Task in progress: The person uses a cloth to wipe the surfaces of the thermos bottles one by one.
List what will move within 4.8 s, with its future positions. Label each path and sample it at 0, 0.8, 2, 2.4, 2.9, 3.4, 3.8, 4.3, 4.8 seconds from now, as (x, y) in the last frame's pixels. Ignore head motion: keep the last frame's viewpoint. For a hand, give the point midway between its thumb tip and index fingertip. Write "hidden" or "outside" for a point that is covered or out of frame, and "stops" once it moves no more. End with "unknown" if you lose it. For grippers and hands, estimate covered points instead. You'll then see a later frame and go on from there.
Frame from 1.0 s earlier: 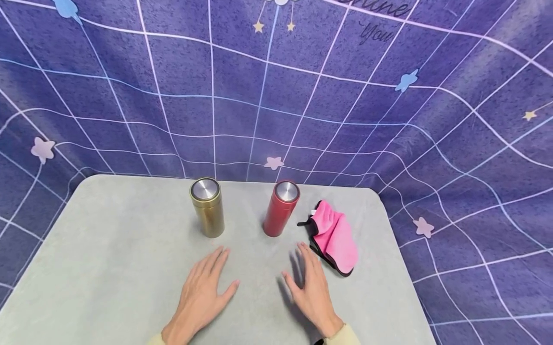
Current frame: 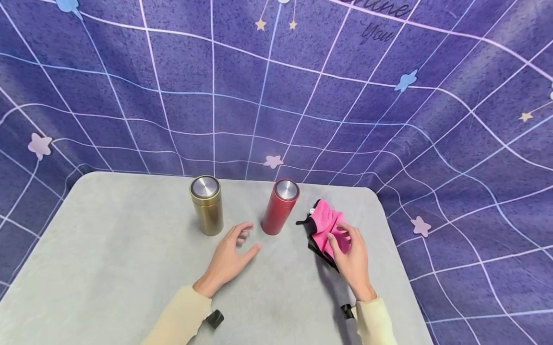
pink cloth with black trim: (327, 231) (327, 231) (330, 234) (331, 237) (330, 238) (332, 241) (332, 237) (327, 230) (315, 231)
left hand: (251, 235) (272, 201) (281, 193) (282, 196) (281, 197) (281, 198) (283, 200) stops
right hand: (327, 230) (327, 218) (319, 225) (322, 222) (329, 221) (332, 226) (330, 220) (322, 210) (306, 209)

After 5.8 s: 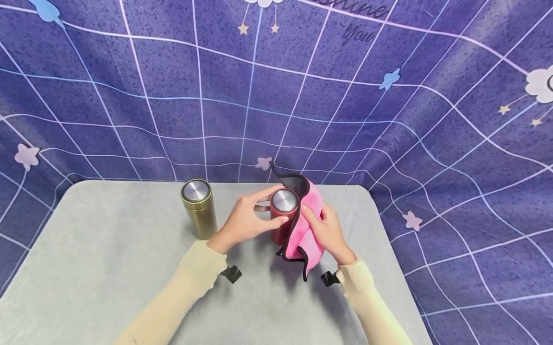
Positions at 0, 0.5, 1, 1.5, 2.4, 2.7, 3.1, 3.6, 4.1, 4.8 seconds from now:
pink cloth with black trim: (305, 228) (302, 232) (300, 241) (300, 245) (303, 228) (305, 227) (306, 220) (308, 226) (308, 230) (297, 231)
left hand: (280, 204) (278, 201) (278, 199) (277, 197) (278, 201) (280, 201) (281, 202) (277, 202) (271, 198) (270, 197)
right hand: (296, 207) (293, 213) (290, 219) (288, 221) (293, 209) (295, 206) (300, 199) (309, 212) (307, 214) (290, 223)

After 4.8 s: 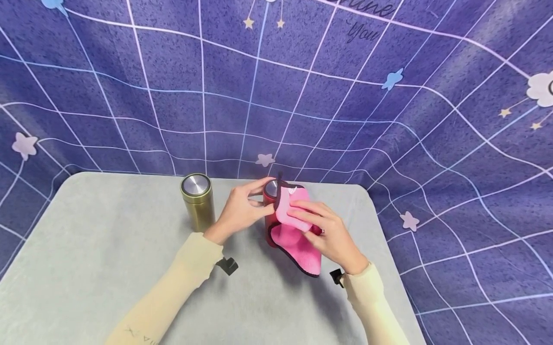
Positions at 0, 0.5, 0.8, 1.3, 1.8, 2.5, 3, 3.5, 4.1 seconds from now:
red thermos bottle: (271, 213) (273, 211) (272, 211) (273, 210) (276, 205) (274, 200) (277, 203) (275, 206) (273, 209)
pink cloth with black trim: (296, 228) (294, 231) (293, 231) (290, 233) (286, 242) (284, 250) (285, 247) (286, 241) (290, 233)
left hand: (270, 193) (272, 192) (270, 191) (272, 190) (273, 187) (271, 181) (274, 186) (275, 190) (273, 193)
right hand: (289, 220) (281, 223) (280, 223) (280, 230) (277, 240) (275, 247) (275, 242) (277, 235) (282, 228)

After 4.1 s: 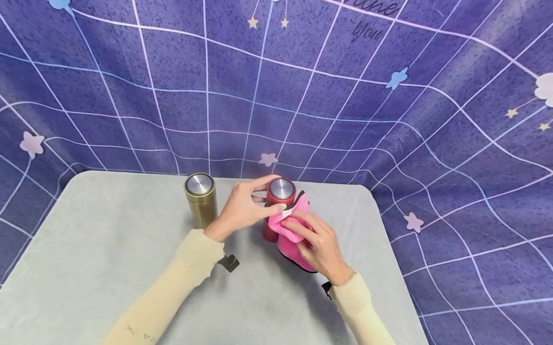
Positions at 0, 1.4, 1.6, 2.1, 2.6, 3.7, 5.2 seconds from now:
red thermos bottle: (276, 208) (280, 218) (281, 220) (283, 222) (284, 222) (286, 225) (283, 226)
pink cloth with black trim: (293, 232) (311, 219) (311, 215) (309, 220) (310, 223) (306, 244) (308, 229)
left hand: (276, 192) (280, 205) (280, 207) (283, 209) stops
right hand: (286, 228) (304, 188) (299, 184) (284, 188) (283, 191) (277, 208) (279, 201)

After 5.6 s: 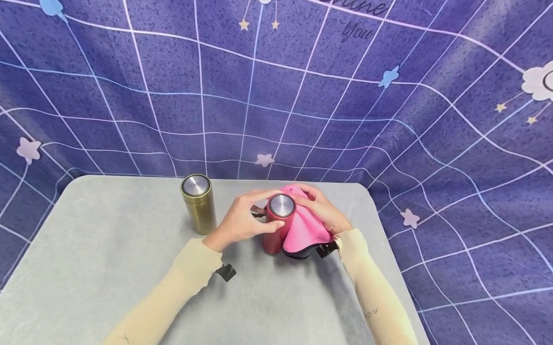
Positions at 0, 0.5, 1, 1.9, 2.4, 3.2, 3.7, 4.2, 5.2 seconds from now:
red thermos bottle: (277, 224) (273, 219) (271, 217) (274, 208) (277, 208) stops
pink cloth with black trim: (305, 224) (306, 233) (295, 241) (278, 241) (277, 249) (267, 262) (263, 265) (260, 262) (255, 243)
left hand: (277, 209) (272, 203) (270, 199) (272, 195) (277, 197) (277, 196) (276, 194) stops
right hand: (281, 194) (300, 204) (290, 234) (254, 235) (249, 230) (248, 233) (247, 231) (249, 230) (252, 228)

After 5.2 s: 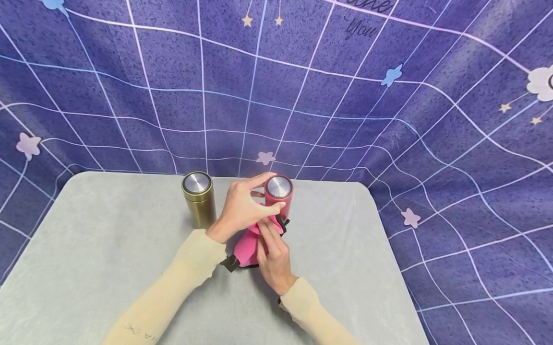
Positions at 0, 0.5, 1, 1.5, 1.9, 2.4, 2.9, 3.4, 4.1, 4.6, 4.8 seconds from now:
red thermos bottle: (278, 203) (276, 204) (273, 205) (269, 207) (270, 212) (269, 215) (272, 216) (273, 216) (274, 215) stops
pink cloth with black trim: (256, 241) (254, 240) (259, 245) (283, 243) (292, 235) (296, 227) (298, 227) (299, 226) (305, 222) (313, 201) (312, 202)
left hand: (275, 191) (273, 192) (270, 193) (267, 193) (266, 199) (268, 203) (267, 208) (268, 214) (270, 212) (269, 208) (270, 207)
right hand: (253, 227) (252, 226) (257, 235) (286, 228) (299, 215) (296, 203) (298, 203) (297, 202) (295, 200) (288, 203) (282, 207)

